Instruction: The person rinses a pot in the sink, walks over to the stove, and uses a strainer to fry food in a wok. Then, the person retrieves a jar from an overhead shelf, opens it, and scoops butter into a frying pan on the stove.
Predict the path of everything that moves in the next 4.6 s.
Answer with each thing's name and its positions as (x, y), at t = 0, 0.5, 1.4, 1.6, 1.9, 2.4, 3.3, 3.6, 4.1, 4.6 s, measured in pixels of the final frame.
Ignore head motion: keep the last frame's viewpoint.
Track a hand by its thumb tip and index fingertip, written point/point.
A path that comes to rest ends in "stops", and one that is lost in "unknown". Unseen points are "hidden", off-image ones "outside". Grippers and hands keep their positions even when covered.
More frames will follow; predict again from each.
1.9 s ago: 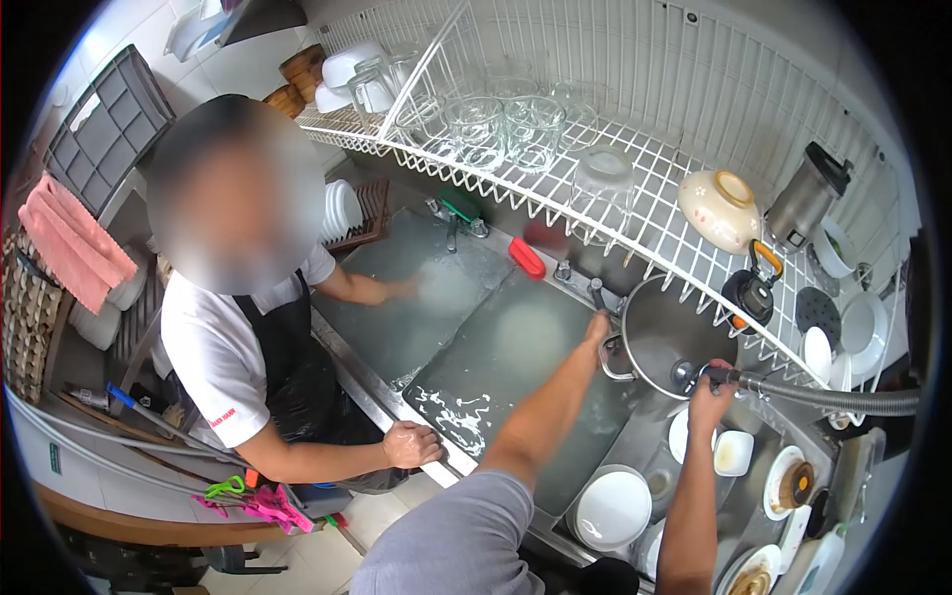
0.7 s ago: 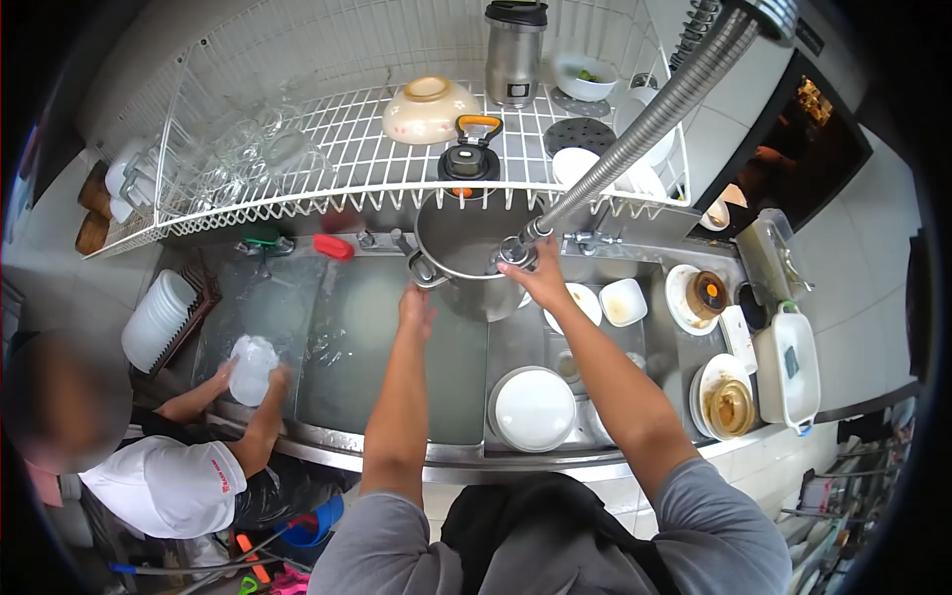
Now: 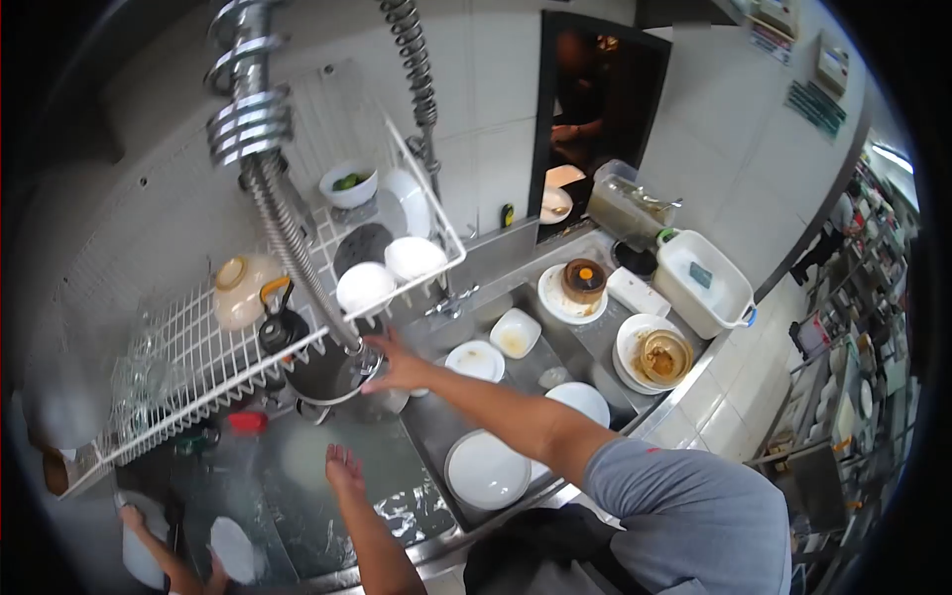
left hand: (328, 445)/(330, 442) (321, 469)/(315, 458) (339, 526)/(334, 517) (342, 536)/(336, 527) (293, 590)/(270, 581) outside/(316, 587) (722, 456)/(722, 445) (760, 416)/(756, 412) (842, 453)/(843, 454) (788, 475)/(784, 474)
right hand: (368, 388)/(364, 335) (381, 378)/(376, 330) (377, 351)/(389, 340) (373, 350)/(380, 338) (392, 348)/(403, 345) (505, 416)/(494, 414) (785, 434)/(777, 433) (786, 495)/(781, 498) (779, 544)/(775, 547) (820, 546)/(818, 546)

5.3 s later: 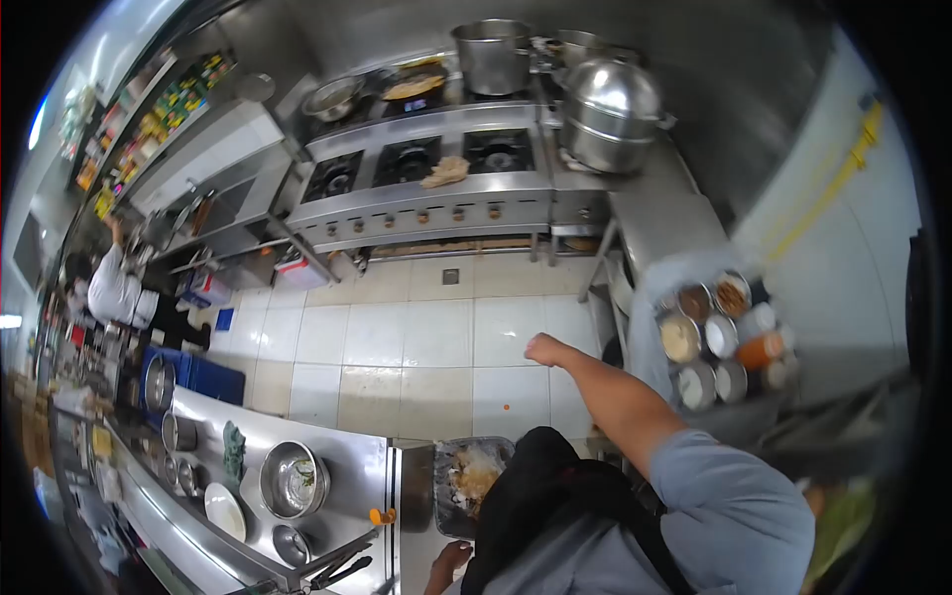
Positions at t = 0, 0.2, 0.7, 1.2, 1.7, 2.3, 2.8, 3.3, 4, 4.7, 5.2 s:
long-handled mesh strainer: (332, 97) (332, 97) (332, 97) (332, 97) (332, 97) (338, 76) (414, 78) (412, 75) (418, 68) (404, 67) (410, 60)
left hand: (471, 539)/(470, 538) (479, 510)/(482, 514) (423, 239)/(424, 236) (414, 260)/(412, 272) (350, 87)/(359, 88) (343, 93)/(345, 93) (375, 108)/(376, 111) (378, 99)/(381, 100) (374, 94)/(376, 97) (391, 85)/(393, 85) (396, 80)/(400, 80)
right hand: (530, 353)/(533, 356) (556, 326)/(557, 326) (568, 303)/(567, 306) (519, 228)/(519, 231) (500, 229)/(502, 232) (460, 232)/(459, 235) (453, 249)/(453, 251) (461, 308)/(459, 308) (463, 275)/(463, 277) (458, 276)/(460, 276) (452, 301)/(458, 303)

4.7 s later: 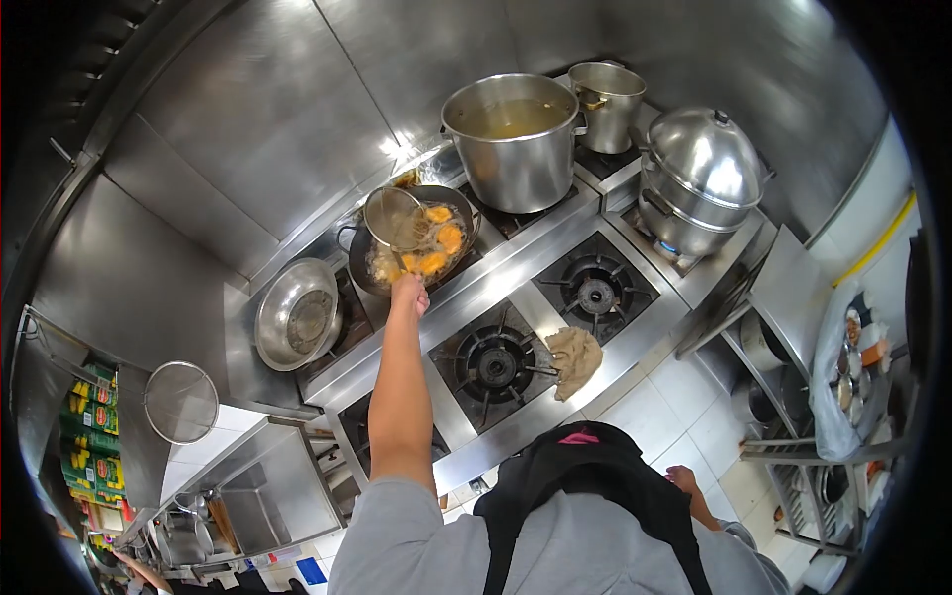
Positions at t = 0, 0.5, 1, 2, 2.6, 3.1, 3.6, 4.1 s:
long-handled mesh strainer: (394, 219) (401, 204) (397, 200) (397, 250) (406, 232) (387, 258) (380, 257) (379, 259)
left hand: (414, 274)/(419, 272) (423, 263)/(428, 259) (407, 288)/(412, 284) (343, 331)/(353, 335) (353, 335)/(361, 331) (317, 310)/(317, 314) (290, 303)/(288, 304) (291, 343)/(296, 335)

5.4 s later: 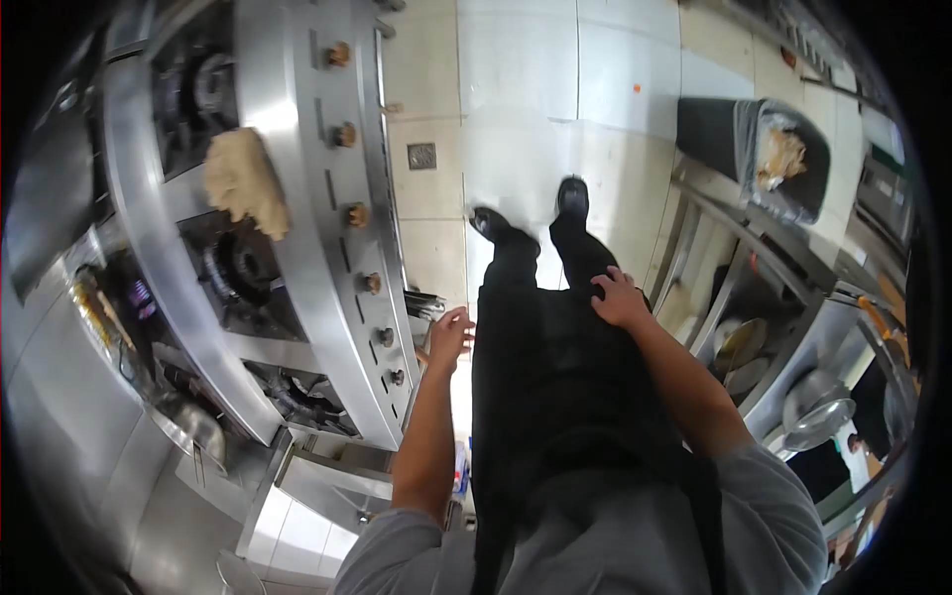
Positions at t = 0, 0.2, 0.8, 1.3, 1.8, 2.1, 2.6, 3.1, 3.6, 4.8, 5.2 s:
steel ladle with wooden handle: hidden hidden hidden hidden (431, 299) (434, 283) (447, 218) (462, 321) (268, 395) (270, 356) (270, 356)
steel frying pan with black handle: hidden hidden hidden hidden hidden (410, 278) (455, 180) (532, 230) (227, 296) (218, 298) (218, 298)
left hand: (465, 310)/(466, 307) (439, 319)/(426, 321) (434, 336)/(412, 352) (423, 346)/(424, 349) (404, 279)/(409, 275) (420, 263)/(418, 266) (527, 283)/(525, 284) (483, 427)/(474, 406) (373, 447)/(366, 435) (466, 427)/(468, 422) (584, 409)/(588, 397)
right hand: (599, 294)/(603, 283) (600, 292)/(601, 276) (591, 273)/(590, 261) (463, 291)/(458, 288) (446, 293)/(431, 281) (476, 271)/(469, 264) (516, 272)/(514, 274) (546, 355)/(548, 335) (386, 388)/(394, 369) (217, 327)/(215, 324) (192, 203)/(198, 188)

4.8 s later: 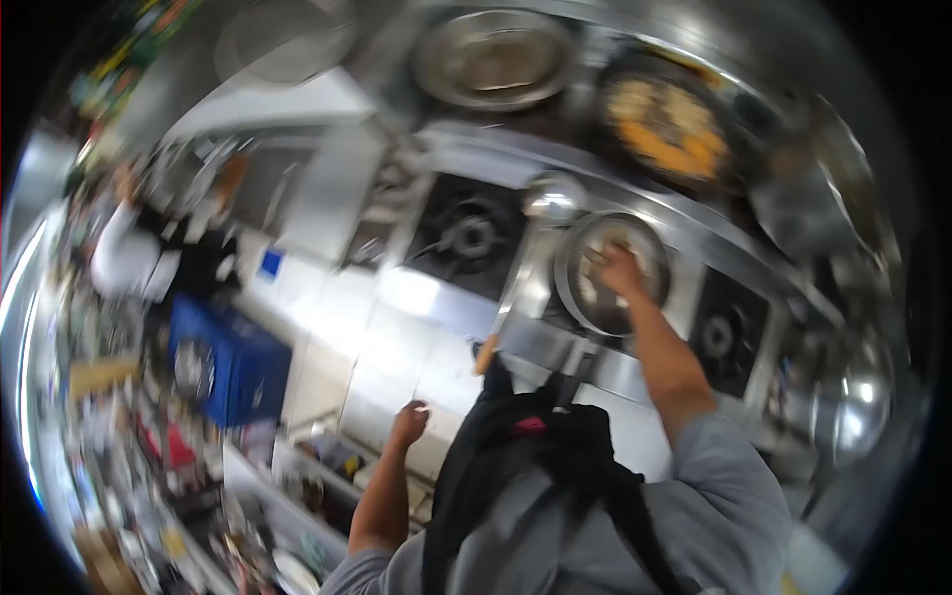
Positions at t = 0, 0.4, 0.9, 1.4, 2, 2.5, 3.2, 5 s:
long-handled mesh strainer: (497, 59) (497, 59) (497, 59) (497, 59) (605, 35) (696, 108) (660, 112) (670, 126)
golden fried food pieces: (672, 150) (672, 150) (672, 150) (672, 150) (672, 150) (672, 150) (672, 150) (704, 163)
left hand: (427, 409)/(423, 402) (424, 482)/(427, 481) (421, 417)/(421, 414) (429, 169)/(451, 172) (554, 127)/(563, 128) (639, 140)/(636, 143) (569, 80)/(572, 79) (619, 144)/(622, 148)
right hand: (602, 260)/(603, 255) (680, 332)/(682, 332) (661, 362)/(661, 354) (623, 482)/(628, 478) (508, 523)/(507, 523) (560, 521)/(563, 516) (511, 522)/(512, 518) (459, 530)/(459, 527)

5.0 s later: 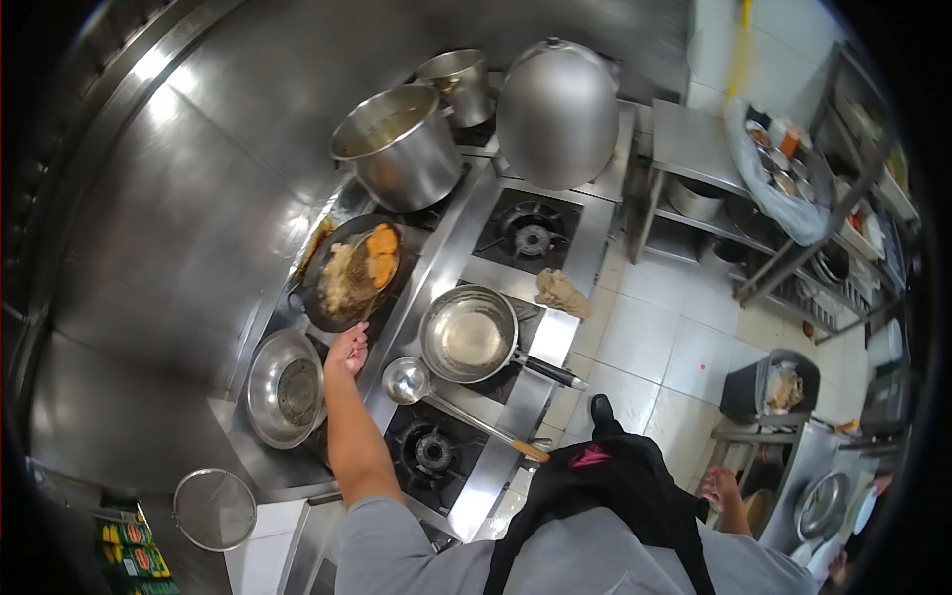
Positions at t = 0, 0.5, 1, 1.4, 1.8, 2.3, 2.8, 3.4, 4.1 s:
long-handled mesh strainer: (357, 275) (370, 272) (383, 270) (321, 277) (305, 288) (337, 274) (316, 248) (356, 262) (357, 251)
steel mixing bowl: (821, 506) (821, 506) (823, 490) (771, 348) (469, 285) (379, 289) (397, 284) (796, 364) (819, 512)
golden fried food pieces: (382, 254) (383, 258) (384, 262) (323, 264) (311, 278) (357, 288) (407, 295) (788, 374) (812, 511)

